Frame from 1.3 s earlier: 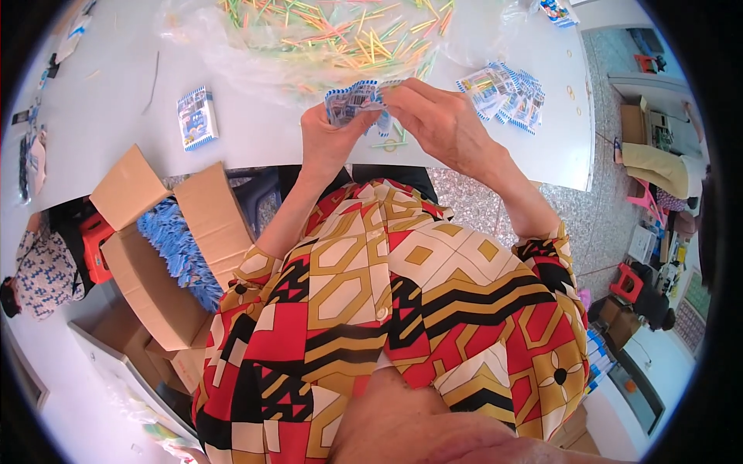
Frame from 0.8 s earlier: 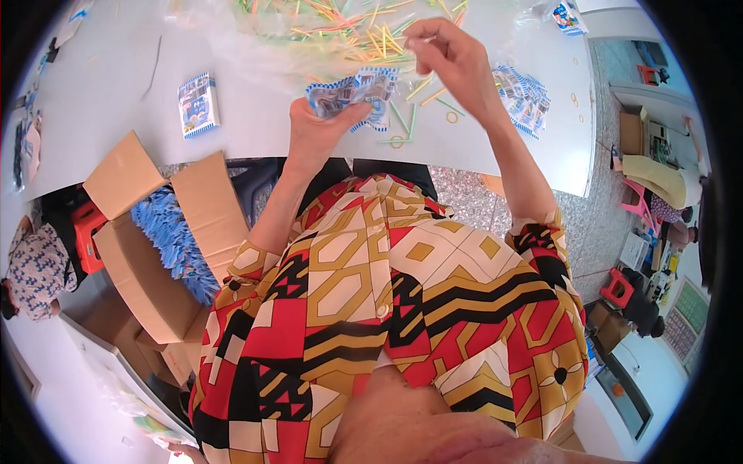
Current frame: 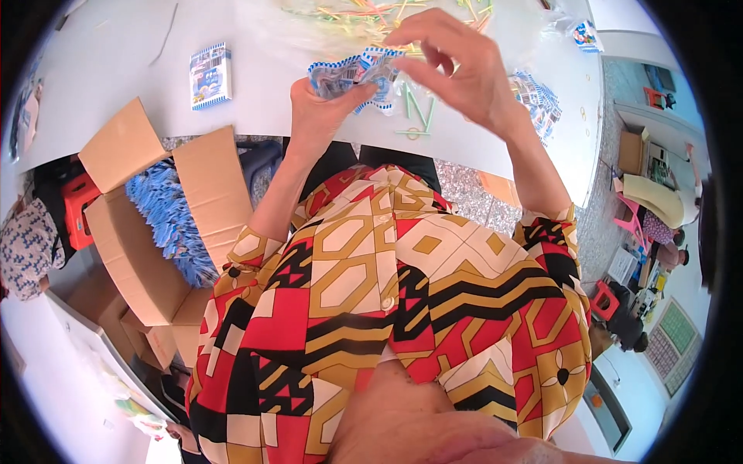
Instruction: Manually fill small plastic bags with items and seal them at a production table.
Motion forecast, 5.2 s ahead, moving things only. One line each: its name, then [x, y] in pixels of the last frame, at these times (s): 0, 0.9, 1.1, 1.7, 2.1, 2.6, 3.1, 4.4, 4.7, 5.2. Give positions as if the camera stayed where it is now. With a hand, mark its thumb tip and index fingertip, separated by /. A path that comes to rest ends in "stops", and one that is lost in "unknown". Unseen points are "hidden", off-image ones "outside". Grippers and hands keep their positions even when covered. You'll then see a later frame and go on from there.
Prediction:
stack of blue-and-white plastic bags: [336, 78] [353, 94] [350, 85] [341, 83] [330, 87] [329, 87] [331, 87] [360, 69] [362, 70] [357, 57]
single blue-and-white plastic bag: [380, 73] [380, 88] [382, 90] [384, 81] [373, 84] [373, 82] [375, 83] [408, 76] [406, 75] [405, 64]
small bunch of colored plastic sticks: hidden hidden hidden hidden hidden [396, 35] [417, 31] [448, 71] [435, 57] [406, 46]
left hand: [370, 88]/[365, 81] [374, 103]/[370, 95] [380, 95]/[376, 89] [380, 101]/[370, 80] [368, 100]/[357, 92] [369, 101]/[360, 91] [370, 101]/[362, 87] [393, 87]/[386, 77] [391, 87]/[384, 79] [397, 79]/[392, 62]
right hand: [405, 48]/[400, 38] [400, 106]/[396, 99] [405, 100]/[395, 92] [434, 31]/[430, 21] [408, 35]/[411, 22] [401, 46]/[406, 34] [411, 38]/[423, 35] [429, 69]/[425, 60] [420, 69]/[413, 56] [439, 44]/[427, 28]

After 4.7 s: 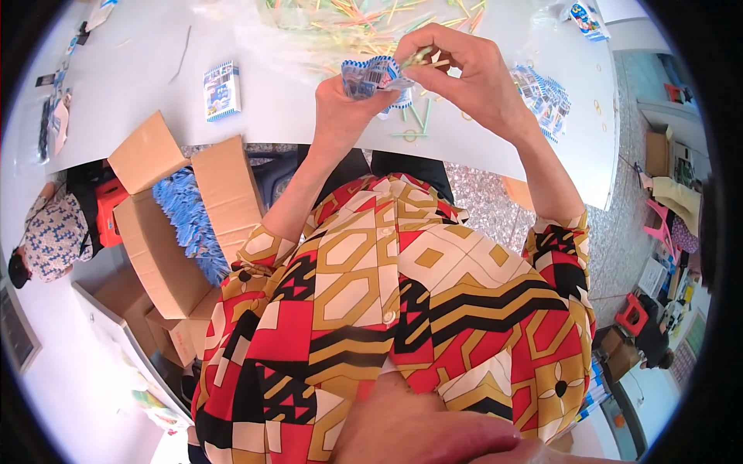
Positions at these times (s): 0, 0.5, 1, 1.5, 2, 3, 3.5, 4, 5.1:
stack of blue-and-white plastic bags: [363, 78] [356, 66] [360, 25] [364, 43] [363, 52] [420, 75] [375, 72] [375, 71] [334, 78]
single blue-and-white plastic bag: [397, 79] [397, 68] [402, 14] [406, 40] [409, 56] [483, 64] [506, 76] [512, 80] [512, 80]
small bunch of colored plastic sticks: [425, 58] [402, 51] [402, 4] [408, 31] [411, 42] [470, 72] [496, 74] hidden hidden
single pale yellow plastic stick: hidden [347, 103] [357, 59] hidden hidden hidden hidden hidden hidden
left hand: [393, 93]/[386, 85] [396, 84]/[391, 68] [390, 49]/[385, 37] [395, 59]/[386, 47] [406, 75]/[401, 55] [438, 87]/[435, 77] [399, 78]/[397, 70] [396, 78]/[397, 69] [367, 89]/[361, 77]
right hand: [412, 71]/[403, 59] [430, 45]/[417, 30] [383, 75]/[378, 54] [457, 6]/outside [441, 34]/[428, 23] [501, 68]/[499, 62] [521, 78]/[519, 73] [439, 65]/[438, 53] [391, 79]/[377, 64]

